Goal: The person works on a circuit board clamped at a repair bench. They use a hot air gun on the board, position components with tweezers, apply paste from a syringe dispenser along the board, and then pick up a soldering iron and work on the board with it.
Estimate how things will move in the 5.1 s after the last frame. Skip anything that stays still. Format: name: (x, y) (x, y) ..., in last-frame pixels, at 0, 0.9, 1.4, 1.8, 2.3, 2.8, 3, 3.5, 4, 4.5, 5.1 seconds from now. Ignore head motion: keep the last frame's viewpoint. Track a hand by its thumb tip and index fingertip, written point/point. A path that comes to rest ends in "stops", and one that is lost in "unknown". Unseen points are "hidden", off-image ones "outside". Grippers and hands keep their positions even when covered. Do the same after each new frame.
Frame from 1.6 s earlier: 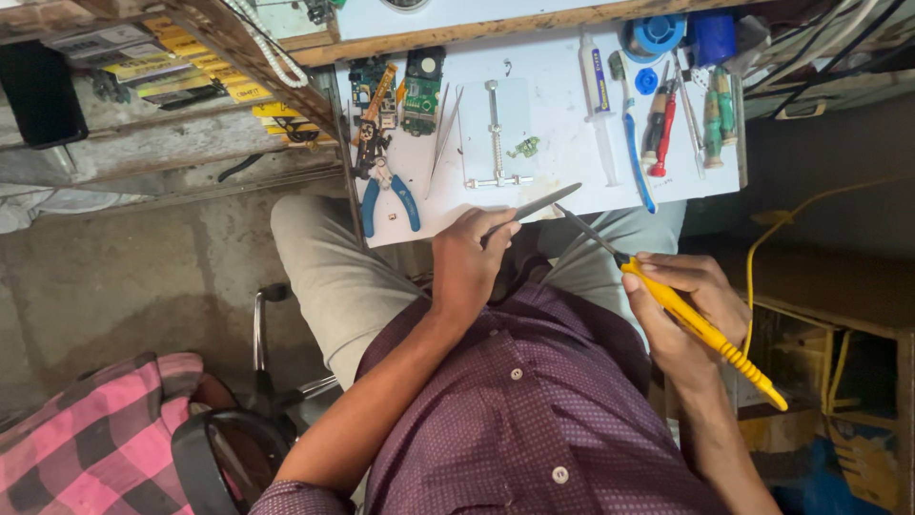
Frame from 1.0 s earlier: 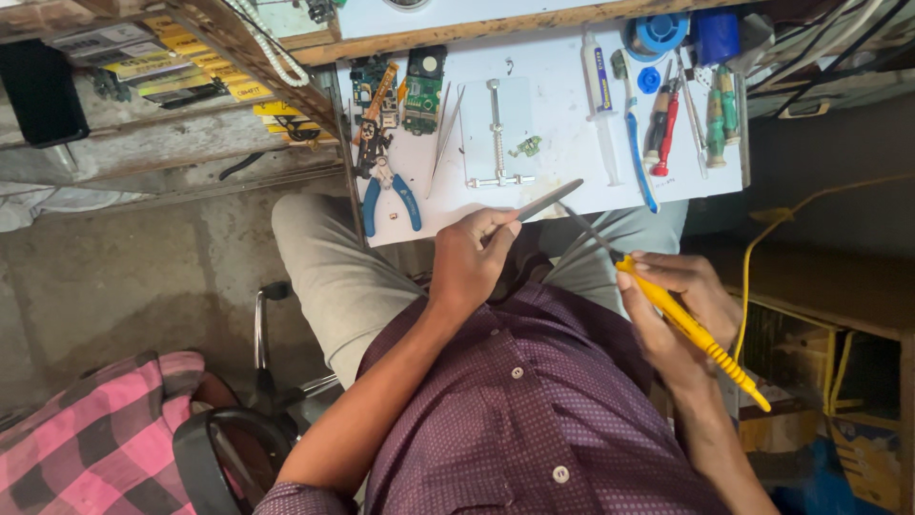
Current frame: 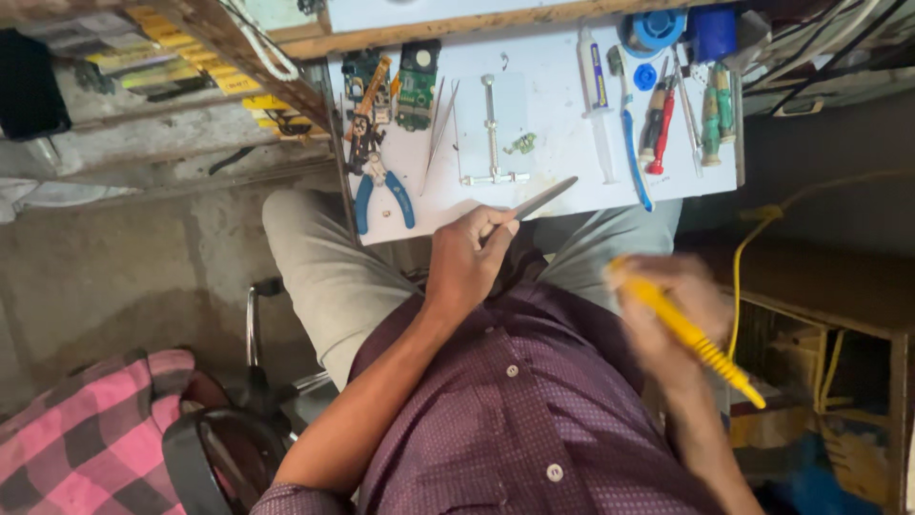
yellow soldering iron: (658, 303) (660, 296) (657, 295) (716, 270) (682, 289) (665, 289) (655, 297) (676, 282) (649, 294) (675, 278) (670, 278)
right hand: (606, 283)/(616, 279) (624, 266)/(645, 265) (621, 261)/(637, 264) (681, 245)/(699, 245) (646, 265)/(664, 266) (620, 263)/(635, 260) (617, 266)/(628, 263) (624, 264)/(629, 263) (619, 264)/(631, 259) (623, 254)/(636, 250) (619, 256)/(631, 252)

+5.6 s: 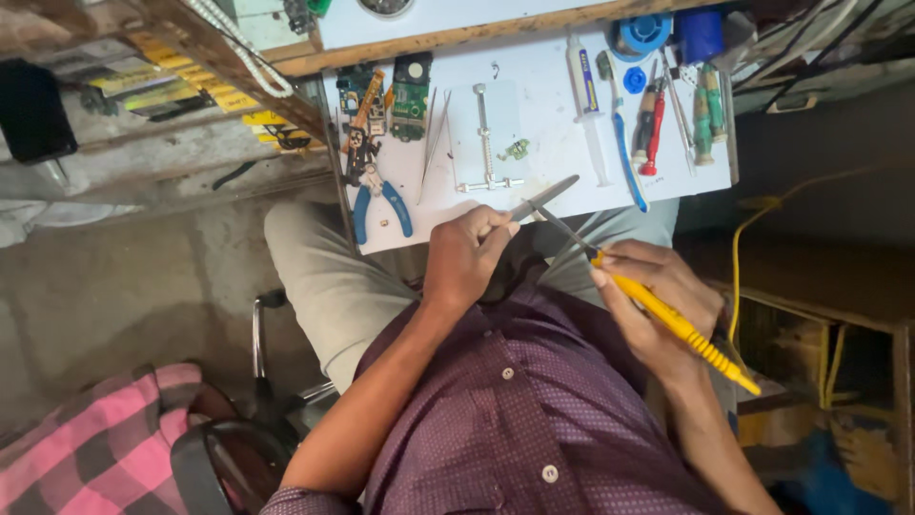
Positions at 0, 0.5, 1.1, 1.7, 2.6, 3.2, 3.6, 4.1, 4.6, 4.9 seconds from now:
yellow soldering iron: (638, 292) (644, 296) (664, 287) (670, 283) (638, 292) (640, 290) (644, 278) (755, 232) (749, 240) (741, 227)
flat metal file: (530, 205) (533, 203) (534, 198) (531, 195) (526, 195) (527, 198) (527, 198) (532, 206) (457, 144) (408, 106)
left hand: (512, 225)/(506, 217) (514, 223)/(511, 217) (512, 221)/(505, 215) (510, 215)/(502, 212) (504, 215)/(501, 210) (506, 216)/(502, 212) (507, 218)/(503, 211) (518, 228)/(502, 233) (445, 191)/(442, 193) (410, 143)/(399, 153)
right hand: (613, 261)/(621, 258) (611, 263)/(623, 259) (615, 261)/(620, 257) (611, 259)/(616, 256) (615, 254)/(618, 252) (606, 257)/(611, 255) (612, 245)/(627, 244) (747, 225)/(769, 211) (744, 240)/(756, 223) (739, 231)/(754, 217)

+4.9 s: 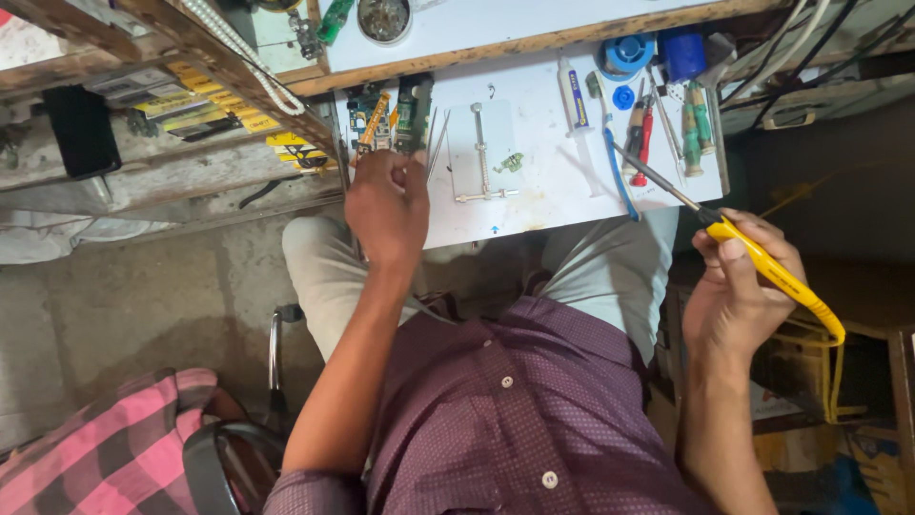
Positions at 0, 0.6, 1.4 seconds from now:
yellow soldering iron: (736, 237) (720, 212) (726, 210)
flat metal file: (413, 126) (387, 123) (394, 123)
left hand: (415, 159)/(405, 169) (393, 135)/(381, 140) (399, 144)/(388, 166)
right hand: (733, 241)/(749, 227) (754, 204)/(728, 201) (749, 198)/(725, 197)

